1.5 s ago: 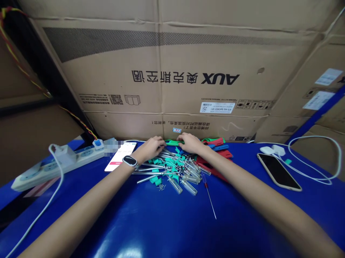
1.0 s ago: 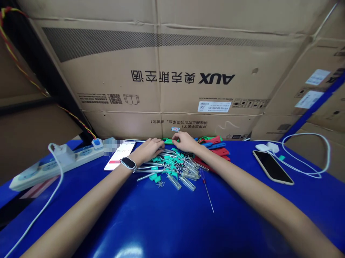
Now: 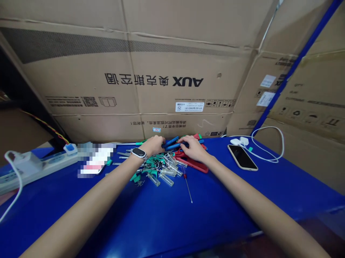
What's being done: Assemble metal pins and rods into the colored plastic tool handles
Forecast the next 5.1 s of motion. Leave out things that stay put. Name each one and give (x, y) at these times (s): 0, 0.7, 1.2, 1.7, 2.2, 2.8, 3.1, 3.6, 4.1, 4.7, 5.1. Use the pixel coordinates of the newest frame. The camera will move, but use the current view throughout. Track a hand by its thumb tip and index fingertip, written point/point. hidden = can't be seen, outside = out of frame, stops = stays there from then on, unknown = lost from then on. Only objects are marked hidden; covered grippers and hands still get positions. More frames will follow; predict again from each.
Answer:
blue plastic handle shell: (174, 146) (157, 154) (157, 177) (158, 186) (157, 182) (153, 197) stops
blue plastic handle shell: (172, 141) (155, 152) (153, 164) (152, 172) (147, 170) (157, 171) (174, 154) hidden hidden (178, 170) (178, 170)
metal rod with clear fuel tank: hidden hidden hidden hidden hidden hidden hidden hidden (150, 160) (145, 175) (143, 182)
left hand: (162, 149)/(165, 145) (140, 153)/(145, 151) (146, 173)/(147, 158) (129, 167)/(137, 161) (122, 168)/(128, 162) (140, 161)/(145, 158) (145, 154)/(148, 153) (146, 151)/(151, 152) (143, 167)/(149, 157) (141, 177)/(145, 174) (133, 187)/(137, 182)
right hand: (181, 145)/(178, 145) (163, 158)/(160, 150) (163, 164)/(161, 159) (161, 170)/(162, 163) (160, 187)/(164, 179) (158, 176)/(157, 166) (173, 158)/(177, 155) (167, 167)/(171, 163) (167, 168)/(162, 161) (157, 181)/(159, 174) (155, 191)/(155, 187)

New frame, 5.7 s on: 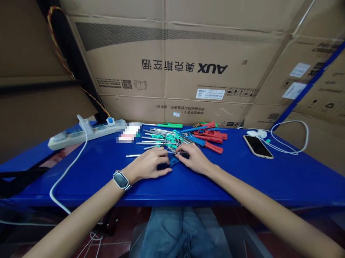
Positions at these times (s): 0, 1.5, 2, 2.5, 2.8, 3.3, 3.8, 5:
blue plastic handle shell: (174, 161) (172, 160) (173, 160) (174, 160) (174, 160) (175, 160) (176, 160) (166, 163)
left hand: (171, 170)/(167, 168) (168, 160)/(171, 161) (166, 162)/(167, 167) (168, 165)/(168, 166) (168, 165)/(168, 167) (168, 165)/(169, 165) (171, 165)/(172, 162) (159, 158)/(161, 160)
right hand: (176, 156)/(175, 155) (174, 161)/(170, 159) (177, 165)/(171, 162) (176, 156)/(174, 152) (178, 156)/(175, 154) (181, 158)/(175, 158) (181, 159)/(175, 159) (169, 157)/(167, 159)

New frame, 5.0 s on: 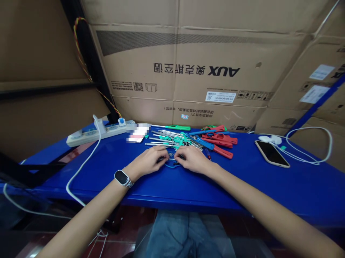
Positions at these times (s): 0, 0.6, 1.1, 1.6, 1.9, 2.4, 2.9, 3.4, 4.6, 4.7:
left hand: (167, 159)/(169, 161) (167, 159)/(169, 162) (162, 162)/(168, 164) (164, 164)/(171, 163) (164, 165)/(171, 163) (165, 165)/(171, 162) (165, 166)/(173, 163) (161, 160)/(170, 156) stops

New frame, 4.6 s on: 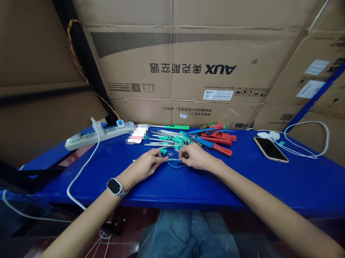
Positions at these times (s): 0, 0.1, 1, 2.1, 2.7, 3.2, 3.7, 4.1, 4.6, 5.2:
blue plastic handle shell: (177, 164) (177, 164) (178, 164) (177, 164) (178, 164) (178, 164) (185, 164) stops
left hand: (164, 161)/(170, 161) (163, 161)/(170, 162) (168, 163)/(173, 162) (167, 167)/(173, 161) (168, 166)/(173, 162) (169, 165)/(174, 163) (174, 147)/(179, 147) (166, 142)/(169, 145) (172, 148)/(174, 149) (179, 150)/(183, 145)
right hand: (183, 159)/(181, 162) (183, 159)/(181, 161) (183, 158)/(180, 161) (178, 159)/(176, 162) (179, 158)/(176, 162) (178, 158)/(176, 160) (195, 140)/(193, 136) (186, 144)/(185, 145) (184, 149)/(187, 148) (183, 147)/(184, 148)

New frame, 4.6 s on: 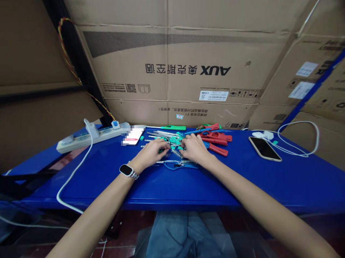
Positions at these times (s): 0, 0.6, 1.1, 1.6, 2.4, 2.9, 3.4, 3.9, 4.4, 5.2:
small green plastic trigger: hidden (175, 147) (172, 140) (174, 142) (171, 162) (173, 163) (174, 161) stops
left hand: (168, 149)/(170, 150) (175, 151)/(179, 146) (176, 144)/(175, 136) (173, 146)/(177, 140) (167, 160)/(170, 162) (171, 161)/(173, 163) (171, 161)/(169, 162) (170, 166)/(171, 168) stops
right hand: (180, 150)/(183, 148) (179, 148)/(180, 149) (174, 143)/(173, 143) (174, 144)/(176, 149) (180, 161)/(180, 162) (179, 161)/(179, 163) (172, 163)/(173, 159) (176, 163)/(174, 163) (177, 160)/(176, 161) (177, 164)/(175, 161)

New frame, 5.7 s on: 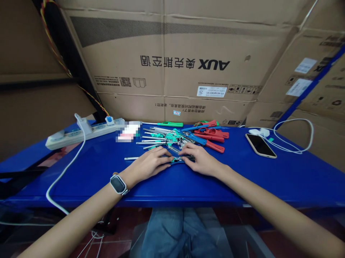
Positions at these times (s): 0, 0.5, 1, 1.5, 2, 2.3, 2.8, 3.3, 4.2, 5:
blue plastic handle shell: (177, 161) (179, 162) (179, 162) (178, 162) (172, 161) stops
left hand: (170, 165)/(175, 162) (172, 166)/(173, 164) (173, 166)/(177, 160) (167, 161)/(169, 154) (162, 158)/(168, 157) (156, 160)/(168, 156) (157, 158)/(163, 159) stops
right hand: (183, 158)/(177, 157) (185, 159)/(183, 158) (184, 159)/(183, 160) (184, 160)/(184, 159) (171, 160)/(170, 159) stops

